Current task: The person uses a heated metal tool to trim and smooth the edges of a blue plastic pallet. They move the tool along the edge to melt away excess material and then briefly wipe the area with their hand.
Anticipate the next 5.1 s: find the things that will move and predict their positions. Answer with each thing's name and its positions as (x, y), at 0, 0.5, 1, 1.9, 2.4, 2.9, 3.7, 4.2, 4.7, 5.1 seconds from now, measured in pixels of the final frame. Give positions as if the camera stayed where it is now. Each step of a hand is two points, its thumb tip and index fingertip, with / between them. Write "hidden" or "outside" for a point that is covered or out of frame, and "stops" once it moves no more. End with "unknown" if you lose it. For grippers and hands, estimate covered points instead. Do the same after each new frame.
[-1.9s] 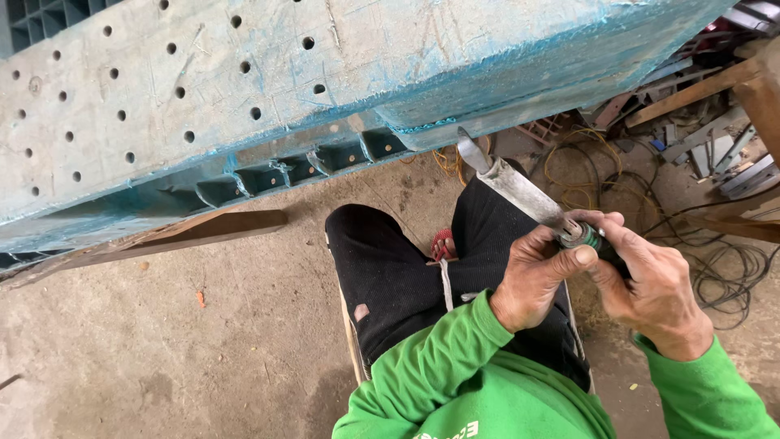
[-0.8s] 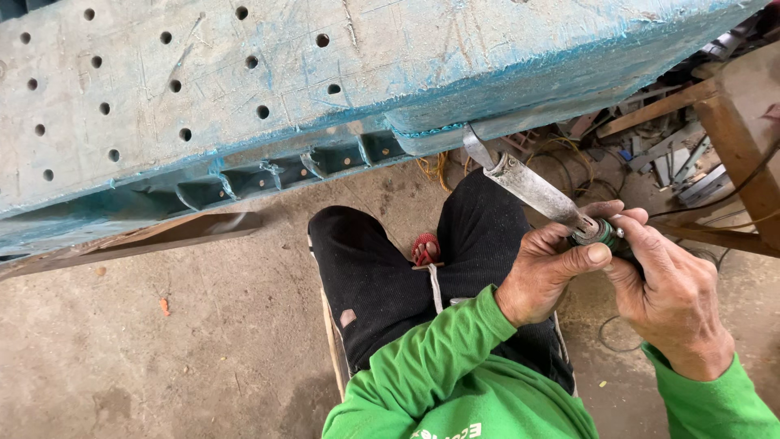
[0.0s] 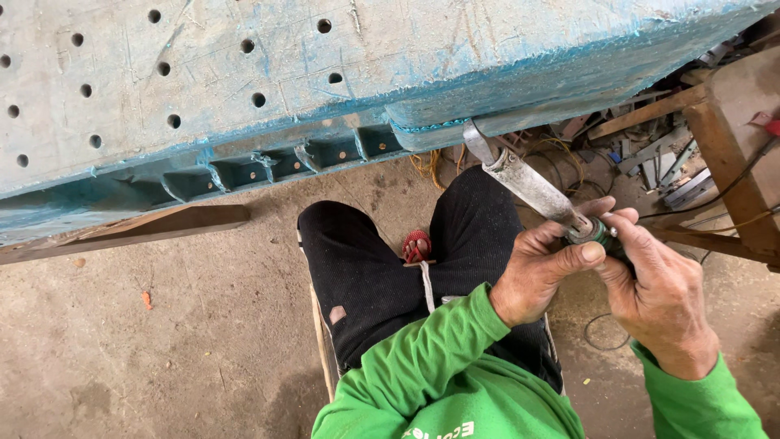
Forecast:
soldering iron with green handle: (557, 207) (562, 205) (559, 205) (569, 202) (566, 197) (565, 198) (569, 196) (571, 206) (576, 202) (576, 200)
left hand: (595, 249)/(609, 215) (601, 253)/(613, 222) (598, 248)/(606, 215) (585, 246)/(611, 218) (591, 245)/(612, 214) (589, 243)/(612, 220) (583, 239)/(610, 209) (592, 252)/(614, 219) (596, 243)/(618, 220) (599, 242)/(616, 227)

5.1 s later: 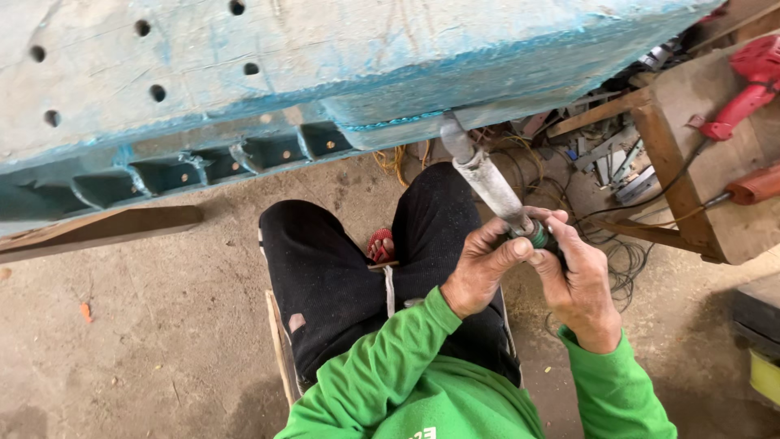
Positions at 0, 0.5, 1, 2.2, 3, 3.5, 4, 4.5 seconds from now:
left hand: (525, 243)/(541, 231) (525, 244)/(542, 225) (533, 246)/(551, 225) (536, 247)/(553, 226) (539, 246)/(556, 226) (542, 248)/(559, 227) (532, 249)/(551, 227) (532, 244)/(550, 223)

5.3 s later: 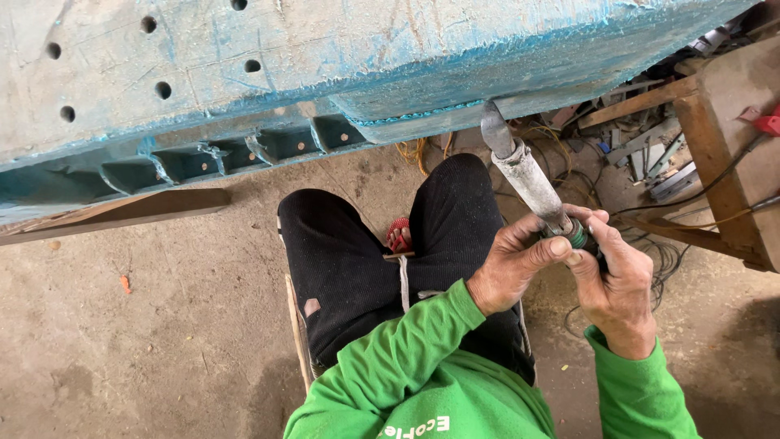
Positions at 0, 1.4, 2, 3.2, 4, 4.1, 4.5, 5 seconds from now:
soldering iron with green handle: (546, 206) (545, 210) (537, 206) (534, 218) (544, 218) stops
left hand: (564, 244)/(585, 222) (563, 252)/(579, 230) (564, 239)/(575, 230) (562, 248)/(577, 236) (572, 247)/(589, 235) (573, 248)/(595, 239) (578, 249)/(596, 233) (570, 250)/(590, 242)
right hand: (566, 246)/(577, 213) (566, 252)/(579, 218) (561, 250)/(575, 220) (559, 258)/(574, 231) (567, 254)/(588, 226) stops

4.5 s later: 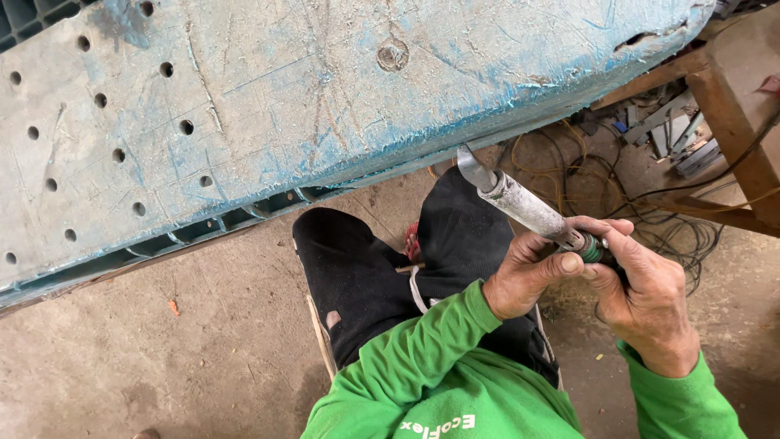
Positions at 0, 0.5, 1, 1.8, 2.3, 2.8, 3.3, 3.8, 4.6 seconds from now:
soldering iron with green handle: (551, 224) (546, 225) (546, 223) (547, 222) (556, 230) (555, 215) (572, 210) (568, 189) (559, 185)
left hand: (577, 263)/(601, 238) (568, 264)/(594, 248) (573, 266)/(595, 246) (572, 260)/(597, 237) (581, 269)/(603, 249) (579, 256)/(595, 248) (574, 273)/(599, 234) (589, 263)/(589, 225) (583, 243)/(598, 213)
right hand: (583, 257)/(599, 225) (577, 263)/(595, 230) (579, 265)/(598, 234) (578, 258)/(599, 224) (584, 266)/(600, 231) (587, 255)/(602, 221) (599, 268)/(590, 221) (578, 279)/(578, 236) (592, 237)/(576, 203)

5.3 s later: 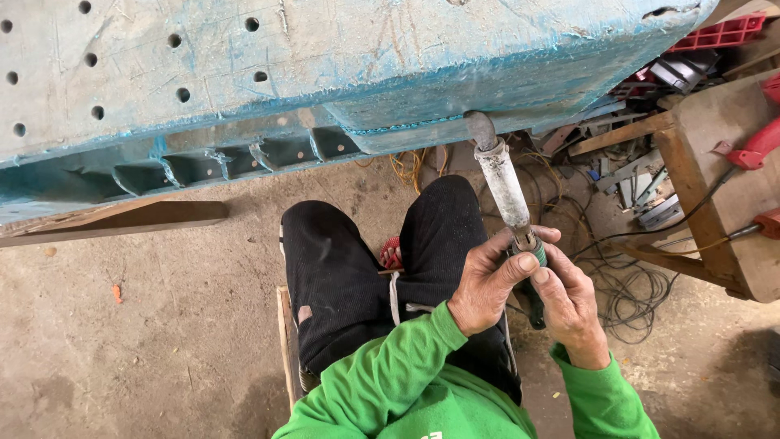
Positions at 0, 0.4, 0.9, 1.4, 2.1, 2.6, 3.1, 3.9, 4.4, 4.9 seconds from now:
soldering iron with green handle: (516, 217) (517, 219) (516, 218) (513, 218) (509, 218) (506, 218) stops
left hand: (530, 257)/(548, 238) (529, 258)/(546, 241) (527, 259)/(547, 239) (525, 257)/(546, 237) (522, 258)/(543, 238) (518, 257)/(538, 237) (515, 257)/(536, 237) stops
right hand: (541, 272)/(533, 241) (542, 274)/(534, 244) (543, 273)/(532, 243) (541, 271)/(530, 243) (538, 271)/(527, 243) (536, 268)/(523, 242) (535, 269)/(522, 242) (532, 266)/(519, 240) stops

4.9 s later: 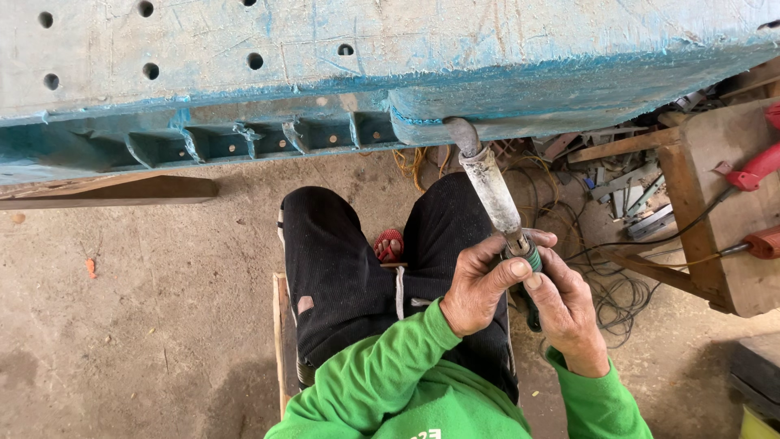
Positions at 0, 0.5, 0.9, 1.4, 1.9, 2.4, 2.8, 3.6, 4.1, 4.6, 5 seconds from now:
soldering iron with green handle: (508, 224) (518, 227) (527, 227) (538, 228) (539, 229) (543, 229) (527, 228) (508, 226) (499, 227) (497, 227) (503, 228)
left hand: (522, 264)/(540, 244) (533, 266)/(554, 250) (541, 269)/(559, 257) (551, 270)/(566, 258) (553, 271)/(570, 254) (559, 270)/(569, 256) (543, 268)/(556, 247) (527, 265)/(545, 244) (514, 267)/(523, 245) (505, 265)/(516, 247) (510, 268)/(522, 251)
right hand: (530, 275)/(518, 252) (538, 279)/(530, 253) (542, 280)/(535, 256) (549, 283)/(543, 257) (549, 285)/(544, 258) (551, 282)/(545, 253) (542, 278)/(532, 253) (531, 276)/(520, 249) (520, 277)/(510, 251) (511, 279)/(499, 257) (516, 281)/(502, 254)

